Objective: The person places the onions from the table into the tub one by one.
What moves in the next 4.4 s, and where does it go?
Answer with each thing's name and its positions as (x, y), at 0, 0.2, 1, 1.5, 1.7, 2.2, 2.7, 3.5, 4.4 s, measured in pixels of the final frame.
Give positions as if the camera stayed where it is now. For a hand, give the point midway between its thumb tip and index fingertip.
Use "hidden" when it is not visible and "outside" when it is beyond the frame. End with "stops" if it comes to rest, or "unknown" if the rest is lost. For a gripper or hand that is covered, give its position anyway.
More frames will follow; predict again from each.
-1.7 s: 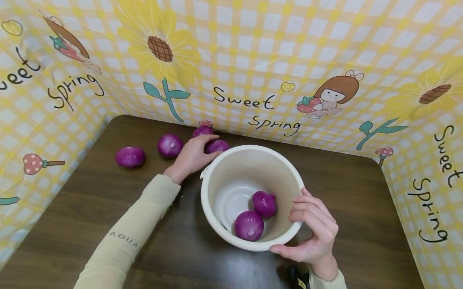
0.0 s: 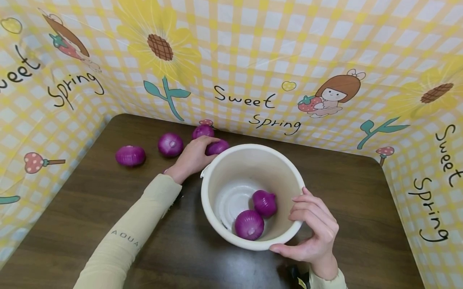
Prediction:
purple onion: (218, 148) (217, 147) (217, 148) (217, 148) (217, 147) (217, 145) (215, 143) (211, 142) (209, 140)

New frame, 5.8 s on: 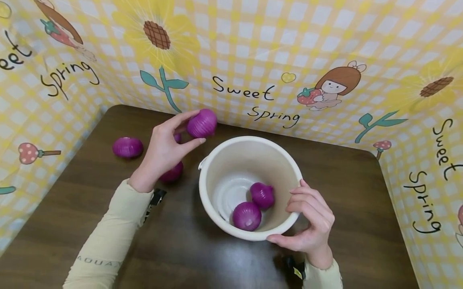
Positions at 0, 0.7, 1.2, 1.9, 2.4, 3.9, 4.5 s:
purple onion: (202, 124) (204, 123) (209, 127) (220, 136) (226, 144) (236, 173) (237, 182)
left hand: (195, 128) (196, 127) (201, 133) (209, 142) (215, 149) (226, 178) (227, 186)

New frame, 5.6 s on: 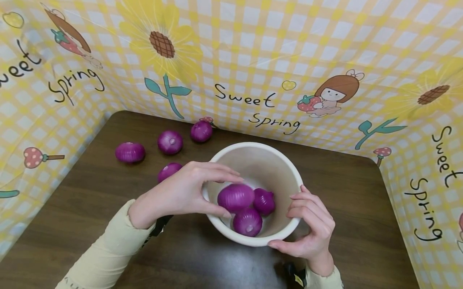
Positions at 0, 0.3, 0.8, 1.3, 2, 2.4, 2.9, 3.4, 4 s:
purple onion: (236, 197) (240, 187) stops
left hand: (229, 198) (229, 195) (228, 186) (223, 173) (220, 161) (218, 154) (216, 145) (216, 138) (214, 135)

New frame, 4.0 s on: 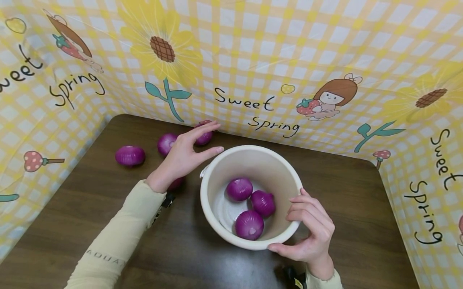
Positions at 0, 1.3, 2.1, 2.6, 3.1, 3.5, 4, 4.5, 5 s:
left hand: (214, 138) (215, 143) (214, 147) (215, 152) (217, 155) (216, 159) (216, 161) (216, 159) (215, 157)

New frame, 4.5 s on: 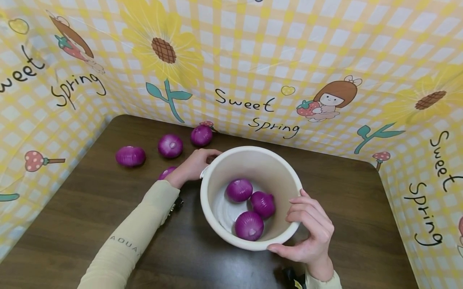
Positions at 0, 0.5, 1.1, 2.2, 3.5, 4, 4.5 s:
purple onion: hidden (211, 158) (213, 157) (212, 153) (209, 141) (211, 139) (213, 139)
left hand: (216, 160) (215, 158) (214, 156) (209, 150) (202, 134) (204, 133) (205, 132)

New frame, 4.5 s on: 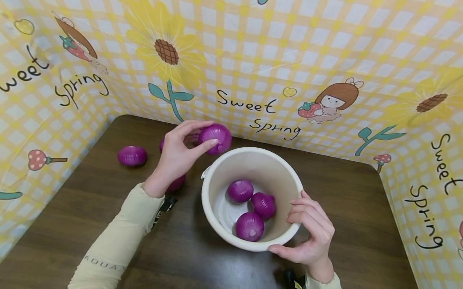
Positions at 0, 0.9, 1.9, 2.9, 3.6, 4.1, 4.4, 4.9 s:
purple onion: (215, 140) (219, 140) (227, 152) (229, 162) (229, 170) (232, 181) (233, 185) (235, 191)
left hand: (207, 133) (210, 136) (218, 149) (221, 159) (221, 167) (226, 176) (227, 181) (231, 186)

